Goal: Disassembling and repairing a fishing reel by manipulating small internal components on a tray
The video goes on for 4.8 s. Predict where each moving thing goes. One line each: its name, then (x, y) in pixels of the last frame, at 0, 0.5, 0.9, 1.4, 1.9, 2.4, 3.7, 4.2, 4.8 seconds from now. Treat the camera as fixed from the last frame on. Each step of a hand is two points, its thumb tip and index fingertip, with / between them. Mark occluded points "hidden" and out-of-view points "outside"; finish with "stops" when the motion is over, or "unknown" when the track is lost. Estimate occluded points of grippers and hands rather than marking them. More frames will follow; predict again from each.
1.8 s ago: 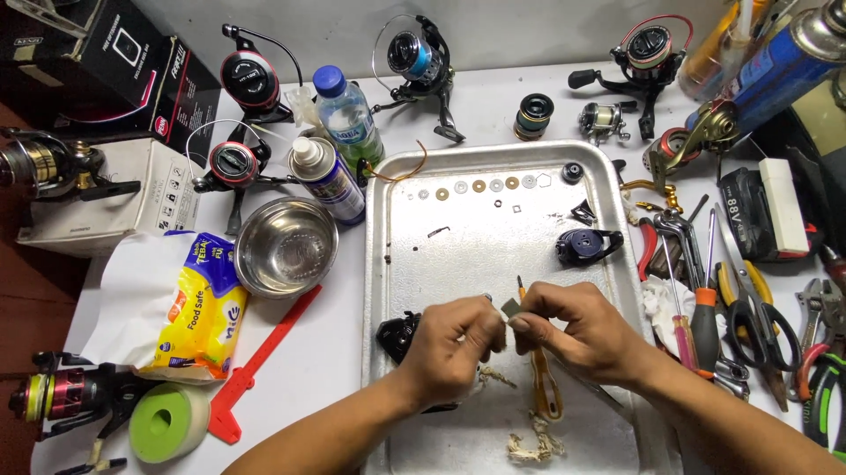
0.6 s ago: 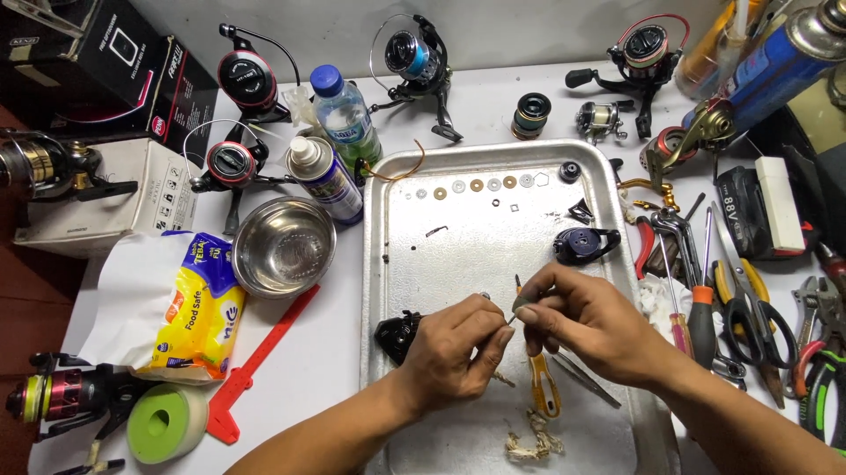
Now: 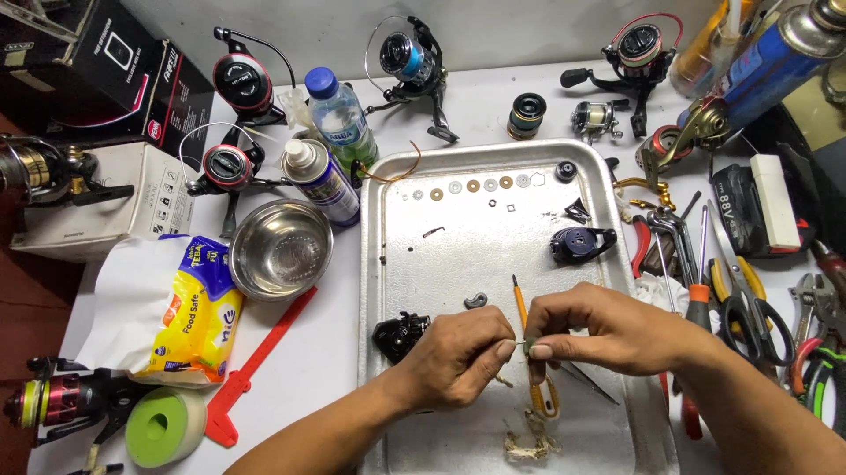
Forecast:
small grey-green sandpaper piece: (527, 348) (525, 363) (528, 355) (525, 375) (526, 365) (519, 364) (520, 350) (519, 345) (514, 337)
thin bent metal wire: (518, 343) (526, 352) (524, 348) (531, 359) (526, 352) (522, 348) (516, 340) (513, 338) (507, 330)
left hand: (512, 347)/(507, 355) (517, 356)/(509, 366) (513, 353)/(508, 363) (520, 363)/(512, 367) (518, 357)/(510, 367) (515, 355)/(508, 365) (509, 341)/(508, 355) (507, 336)/(506, 355) (500, 325)/(501, 354)
right hand: (533, 353)/(537, 364) (525, 380)/(539, 376) (535, 367)/(552, 362) (520, 394)/(547, 373) (531, 372)/(553, 355) (519, 374)/(528, 352) (515, 350)/(533, 332) (516, 342)/(525, 331) (515, 332)/(530, 340)

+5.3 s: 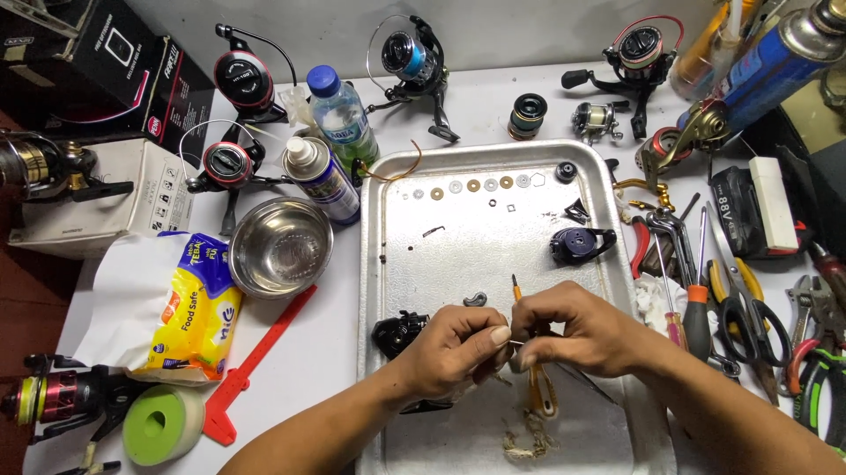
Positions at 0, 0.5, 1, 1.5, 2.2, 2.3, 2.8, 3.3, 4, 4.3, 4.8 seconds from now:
small grey-green sandpaper piece: (518, 358) (518, 358) (512, 365) (533, 331) (511, 341) (508, 348) (507, 372) (506, 374) (504, 370) (534, 319) (505, 318)
thin bent metal wire: (516, 342) (514, 343) (516, 345) (510, 327) (510, 327) (508, 336) (516, 355) (517, 350) (517, 348) (498, 311) hidden
left hand: (508, 333)/(498, 364) (508, 335)/(496, 365) (508, 336)/(493, 366) (493, 321)/(489, 350) (500, 321)/(488, 349) (505, 333)/(495, 352) (515, 350)/(505, 375) (509, 340)/(489, 368) (504, 335)/(495, 363) (480, 299)/(487, 332) (496, 319)/(507, 326)
right hand: (516, 364)/(522, 356) (519, 358)/(518, 357) (513, 371)/(524, 355) (547, 326)/(551, 333) (518, 338)/(532, 343) (508, 348)/(536, 340) (514, 376)/(528, 363) (511, 383)/(526, 361) (520, 389)/(537, 356) (555, 314)/(553, 326) (520, 319)/(523, 344)

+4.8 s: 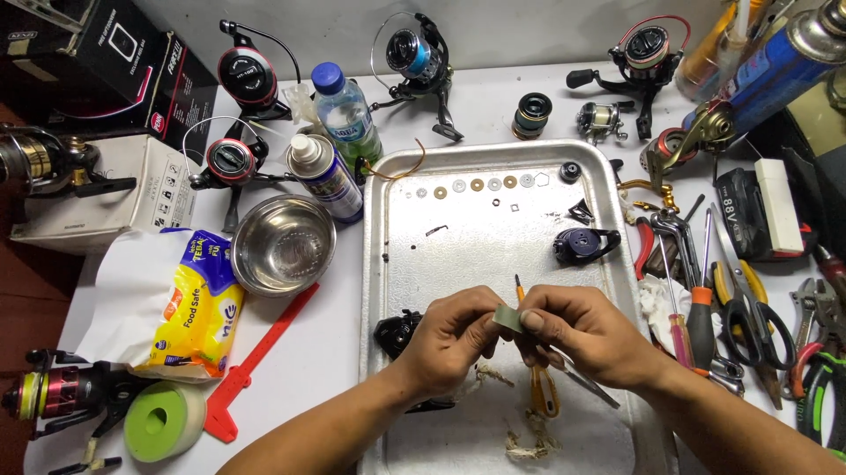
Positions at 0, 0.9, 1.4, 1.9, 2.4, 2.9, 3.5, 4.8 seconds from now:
small grey-green sandpaper piece: (509, 318) (500, 352) (501, 353) (497, 342) (496, 352) (497, 354) (498, 345) (505, 347)
left hand: (500, 319)/(511, 326) (508, 336)/(511, 349) (504, 336)/(509, 349) (498, 319)/(496, 342) (504, 325)/(497, 350) stops
right hand: (524, 319)/(527, 344) (515, 347)/(527, 348) (512, 348)/(522, 346) (511, 337)/(516, 342) (511, 357)/(515, 340) (509, 360)/(511, 340) (510, 351)/(522, 337) (510, 353)/(516, 343)

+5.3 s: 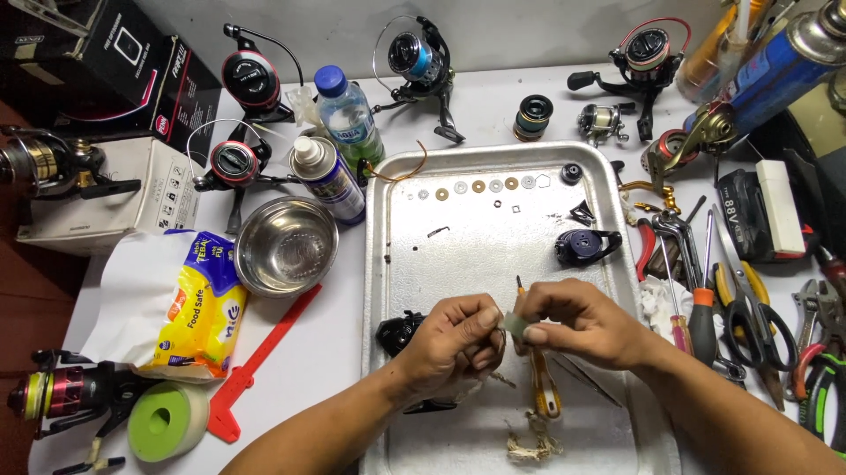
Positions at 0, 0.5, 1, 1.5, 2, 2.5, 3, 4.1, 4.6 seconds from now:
small grey-green sandpaper piece: (516, 326) (543, 307) (514, 325) (514, 326) (522, 309) (521, 316) (519, 324) (524, 334) (521, 344)
thin bent metal wire: (502, 330) (511, 328) (507, 327) (511, 330) (507, 316) (508, 313) (511, 321) (520, 332) (520, 337)
left hand: (495, 315)/(494, 343) (501, 322)/(503, 330) (504, 336)/(501, 332) (505, 330)/(498, 331) (496, 316)/(489, 332) (497, 315)/(491, 338) (507, 323)/(495, 353) (519, 334)/(500, 361) (518, 334)/(498, 365)
right hand: (527, 334)/(526, 340) (552, 314)/(545, 312) (518, 333)/(523, 337) (517, 324)/(519, 339) (522, 309)/(522, 320) (521, 321)/(510, 308) (519, 329)/(522, 313) (519, 340)/(539, 326) (519, 347)/(549, 327)

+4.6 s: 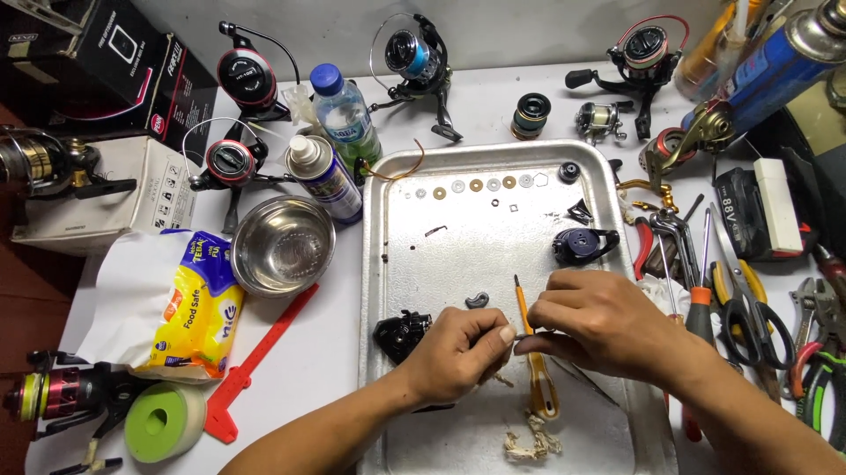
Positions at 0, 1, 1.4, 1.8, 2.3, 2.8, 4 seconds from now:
small grey-green sandpaper piece: (520, 343) (527, 338) (528, 334) (523, 343) (517, 325) (512, 307) (513, 312)
thin bent metal wire: (518, 336) (520, 339) (520, 335) (521, 339) (512, 312) (507, 307) hidden
left hand: (516, 333)/(496, 365) (518, 338)/(506, 368) (516, 334)/(501, 364) (519, 342)/(504, 372) (500, 314)/(495, 343) (498, 314)/(507, 339) (507, 325)/(514, 334)
right hand: (517, 346)/(547, 326) (527, 338)/(549, 330) (529, 335)/(542, 327) (521, 349)/(547, 331) (543, 317)/(545, 311) (515, 316)/(518, 284) (519, 315)/(521, 312)

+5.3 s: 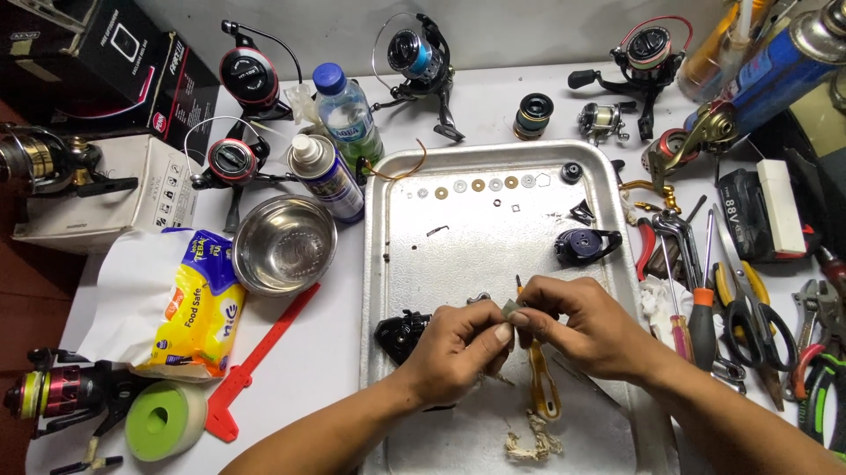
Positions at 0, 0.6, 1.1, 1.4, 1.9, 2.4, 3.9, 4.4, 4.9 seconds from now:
small grey-green sandpaper piece: (510, 311) (522, 292) (516, 315) (516, 322) (542, 283) (532, 338) (541, 292) (544, 282) (509, 309)
thin bent metal wire: hidden (504, 300) (511, 319) (511, 327) (513, 319) (519, 342) (510, 323) (504, 301) (508, 322)
left hand: (509, 334)/(516, 347) (490, 311)/(490, 334) (508, 330)/(507, 348) (510, 335)/(511, 353) (502, 325)/(494, 347) (509, 343)/(499, 362) (496, 328)/(492, 348) (501, 322)/(502, 334) (521, 351)/(504, 360)
right hand: (513, 318)/(522, 330) (531, 303)/(521, 302) (521, 320)/(517, 321) (518, 333)/(523, 332) (549, 297)/(540, 292) (530, 341)/(531, 346) (545, 299)/(542, 313) (553, 287)/(541, 284) (517, 323)/(515, 312)

